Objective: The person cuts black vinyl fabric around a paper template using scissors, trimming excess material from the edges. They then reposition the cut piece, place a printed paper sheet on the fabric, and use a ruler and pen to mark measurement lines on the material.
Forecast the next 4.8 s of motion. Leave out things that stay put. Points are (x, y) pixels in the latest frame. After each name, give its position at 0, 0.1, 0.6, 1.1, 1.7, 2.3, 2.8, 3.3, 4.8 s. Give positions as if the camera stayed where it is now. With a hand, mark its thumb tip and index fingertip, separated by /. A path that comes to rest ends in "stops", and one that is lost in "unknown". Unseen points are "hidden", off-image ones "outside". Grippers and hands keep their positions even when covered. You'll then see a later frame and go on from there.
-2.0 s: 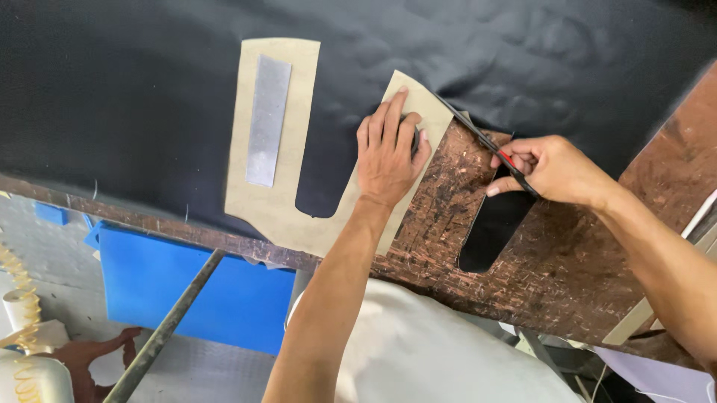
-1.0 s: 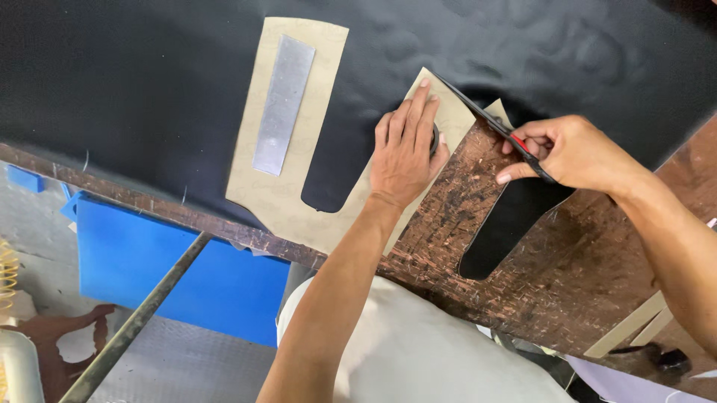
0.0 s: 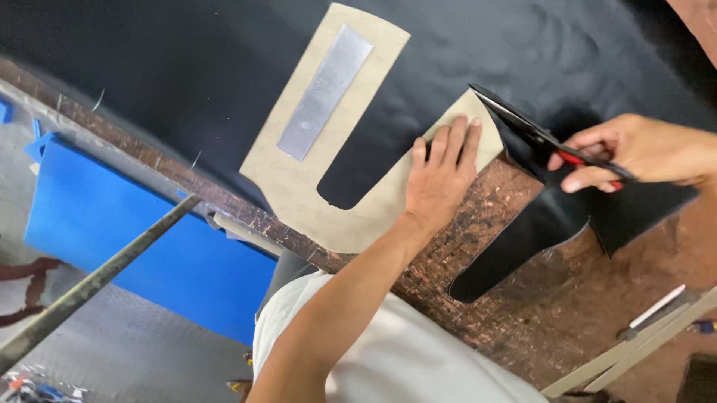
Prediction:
red and black handled scissors: (548, 140) (562, 127) (604, 43) (623, 36) (608, 43) (596, 45) (596, 37) (583, 38) (540, 69)
left hand: (471, 163)/(471, 126) (473, 161)/(478, 129) (483, 161)/(493, 129) (493, 162)/(494, 148) (490, 162)/(492, 147) (489, 164)/(491, 146) (486, 164)/(485, 131) (487, 176)/(480, 142) (495, 179)/(492, 143)
right hand: (564, 187)/(561, 170) (595, 176)/(583, 156) (699, 44)/(638, 38) (695, 39)/(626, 46) (679, 50)/(615, 52) (665, 54)/(605, 54) (655, 48)/(598, 42) (644, 52)/(590, 44) (623, 70)/(578, 58)

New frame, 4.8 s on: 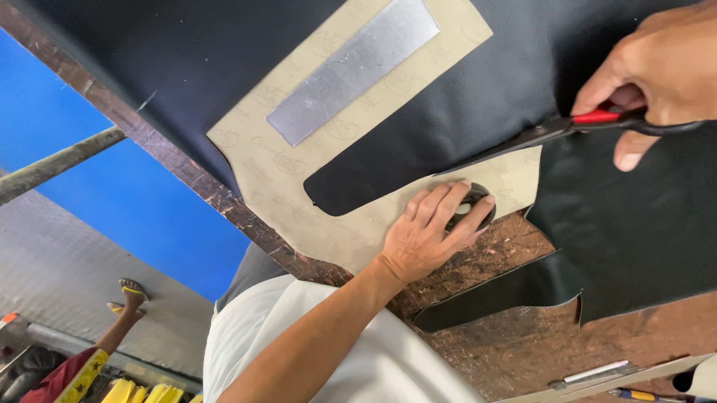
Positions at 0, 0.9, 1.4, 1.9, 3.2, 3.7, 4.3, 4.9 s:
red and black handled scissors: (558, 128) (536, 143) (535, 144) (524, 151) (482, 173) (477, 176) (464, 187) (464, 187)
left hand: (481, 231)/(490, 201) (491, 229)/(495, 202) (470, 263)/(471, 223) (394, 253)/(405, 228) (403, 251)/(407, 227) (405, 252)/(407, 230) (404, 254)/(406, 233) (350, 255)/(347, 232)
right hand: (633, 164)/(597, 129) (598, 183)/(564, 133) (599, 179)/(565, 138) (582, 187)/(552, 145) (539, 209)/(511, 170) (532, 206)/(506, 167) (512, 232)/(492, 183) (517, 223)/(498, 188)

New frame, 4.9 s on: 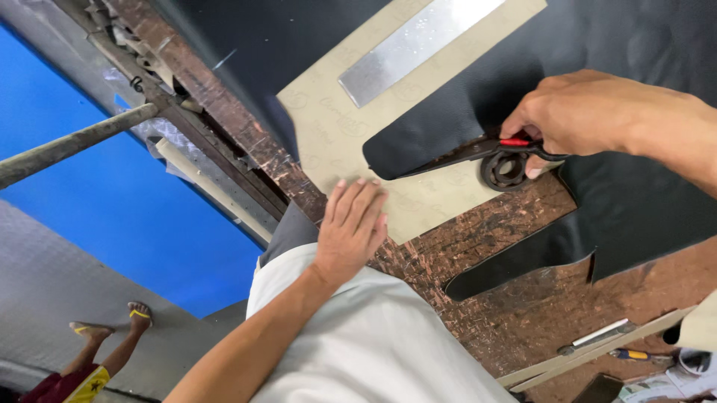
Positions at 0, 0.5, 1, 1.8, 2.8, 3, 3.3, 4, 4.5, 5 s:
red and black handled scissors: (486, 147) (485, 161) (484, 180) (474, 208) (440, 231) (437, 234) (431, 237) (444, 219) (447, 212) (418, 244)
right hand: (535, 171)/(515, 147) (528, 195)/(512, 162) (516, 220)/(515, 187) (485, 253)/(496, 218) (438, 277)/(459, 257) (432, 280)/(454, 262) (422, 284)/(442, 267) (449, 266)/(456, 247) (456, 261)/(464, 241) (408, 293)/(424, 279)

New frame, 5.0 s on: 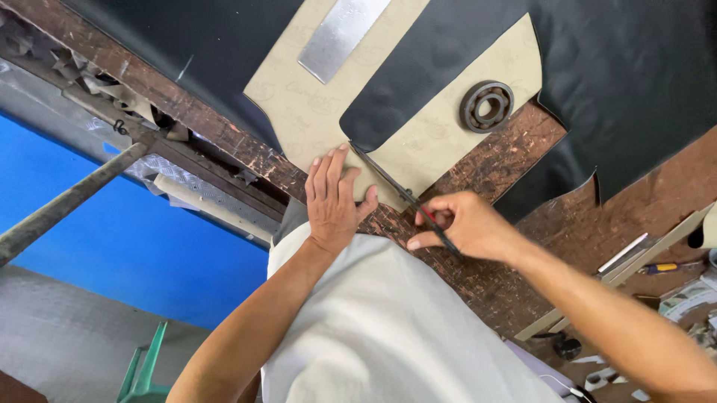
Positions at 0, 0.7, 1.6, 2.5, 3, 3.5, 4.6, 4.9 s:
red and black handled scissors: (411, 199) (381, 212) (402, 198) (396, 195) (395, 197) (388, 196) (355, 207) (340, 207)
left hand: (372, 181)/(354, 166) (373, 186)/(354, 173) (372, 182)/(353, 174) (333, 167)/(335, 146) (327, 139)/(335, 121) (322, 138)/(329, 118) (315, 140)/(331, 109) (310, 136)/(327, 103)
right hand: (412, 247)/(425, 231) (378, 258)/(382, 254) (393, 243)/(409, 225) (387, 238)/(402, 223) (383, 240)/(399, 223) (378, 239)/(396, 220) (332, 248)/(356, 230) (315, 246)/(341, 225)

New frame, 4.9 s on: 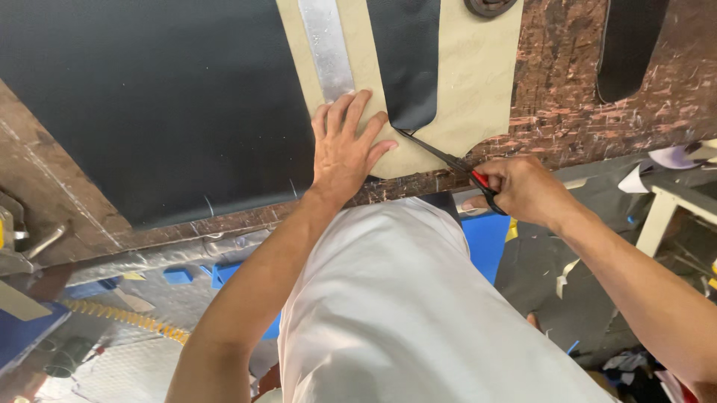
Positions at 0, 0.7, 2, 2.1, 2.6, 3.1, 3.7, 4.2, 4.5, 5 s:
red and black handled scissors: (462, 167) (435, 182) (397, 181) (397, 182) (392, 178) (387, 166) (387, 156) (384, 142) (384, 141) (382, 129)
left hand: (394, 146)/(384, 117) (388, 149)/(374, 115) (364, 126)/(362, 102) (364, 126)/(362, 102) (363, 126)/(361, 98) (362, 126)/(360, 89) (363, 125)/(359, 85) (363, 124)/(357, 83) (356, 118)/(355, 78) outside
right hand: (467, 210)/(475, 178) (427, 222)/(441, 210) (378, 220)/(395, 215) (377, 218)/(393, 214) (370, 213)/(387, 206) (364, 202)/(381, 194) (362, 194)/(379, 187) (360, 184)/(379, 176) (359, 181)/(376, 170) (359, 168)/(374, 158)

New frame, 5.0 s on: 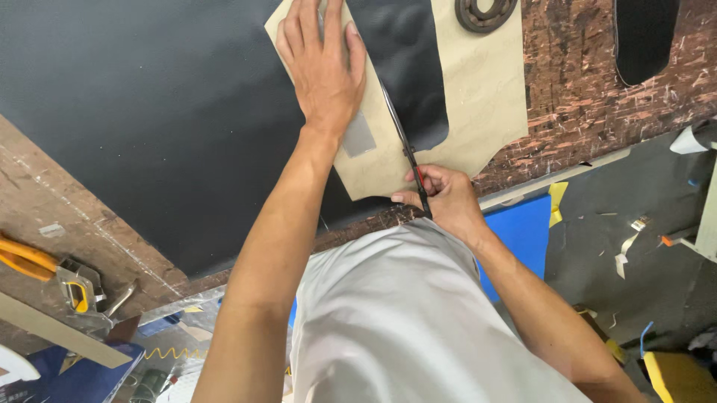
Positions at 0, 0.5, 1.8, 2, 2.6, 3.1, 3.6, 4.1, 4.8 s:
red and black handled scissors: (411, 158) (407, 147) (394, 107) (387, 91) (376, 71) (377, 68) outside outside outside
left hand: (351, 29)/outside (337, 36)/outside (333, 35)/outside (332, 37)/outside (331, 36)/outside (332, 37)/outside (347, 46)/(322, 4) stops
right hand: (394, 197)/(407, 185) (392, 188)/(405, 174) (377, 152)/(391, 140) (370, 135)/(386, 121) (361, 121)/(377, 106) (365, 117)/(375, 105) (453, 45)/(455, 44) outside outside

